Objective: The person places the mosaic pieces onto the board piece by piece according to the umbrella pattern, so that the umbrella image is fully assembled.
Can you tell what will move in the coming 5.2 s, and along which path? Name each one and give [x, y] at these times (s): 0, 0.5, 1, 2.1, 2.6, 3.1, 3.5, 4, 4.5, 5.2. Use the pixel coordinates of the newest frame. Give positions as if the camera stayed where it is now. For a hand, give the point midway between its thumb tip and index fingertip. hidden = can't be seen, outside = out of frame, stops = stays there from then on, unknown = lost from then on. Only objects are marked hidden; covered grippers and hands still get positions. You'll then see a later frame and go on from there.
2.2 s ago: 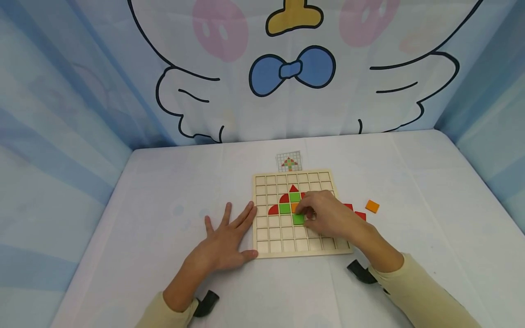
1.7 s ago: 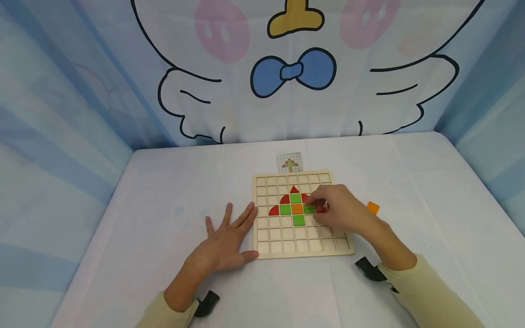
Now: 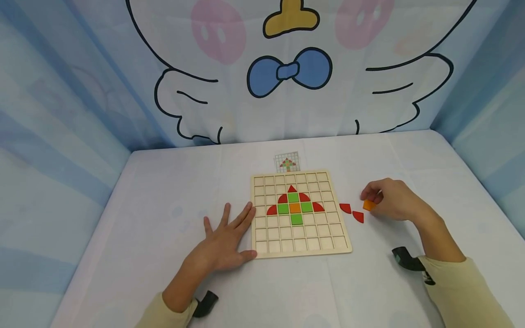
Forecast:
orange square tile: [369, 205] [362, 203] [336, 212] [300, 230] stops
right hand: [366, 205] [360, 203] [334, 212] [300, 230] [298, 230] [298, 230] [309, 219] [340, 208] [356, 211] [359, 217]

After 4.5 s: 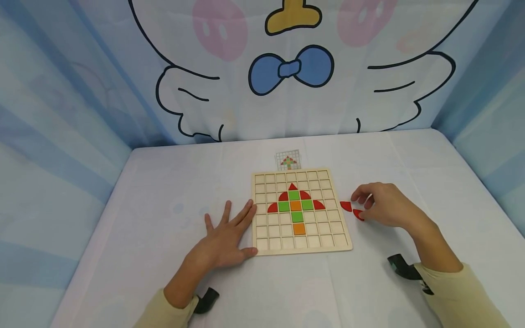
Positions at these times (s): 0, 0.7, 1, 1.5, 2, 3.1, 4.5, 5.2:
red quarter-circle tile: [358, 214] [359, 214] [358, 214] [340, 221] [315, 234] [300, 240] stops
right hand: [356, 209] [360, 215] [359, 215] [339, 221] [317, 234] [300, 236] [322, 212] [346, 204]

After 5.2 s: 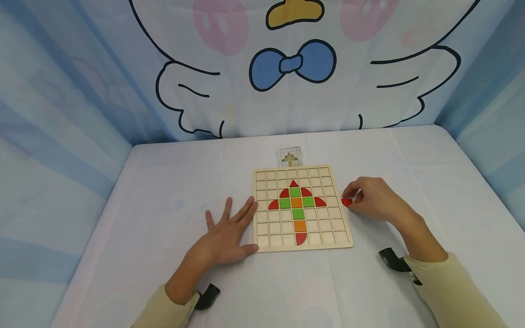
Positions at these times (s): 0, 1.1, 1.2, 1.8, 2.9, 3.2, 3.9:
red quarter-circle tile: [347, 202] [343, 202] [338, 204] [313, 218] [289, 237] stops
right hand: [347, 202] [343, 204] [339, 206] [314, 219] [290, 239] stops

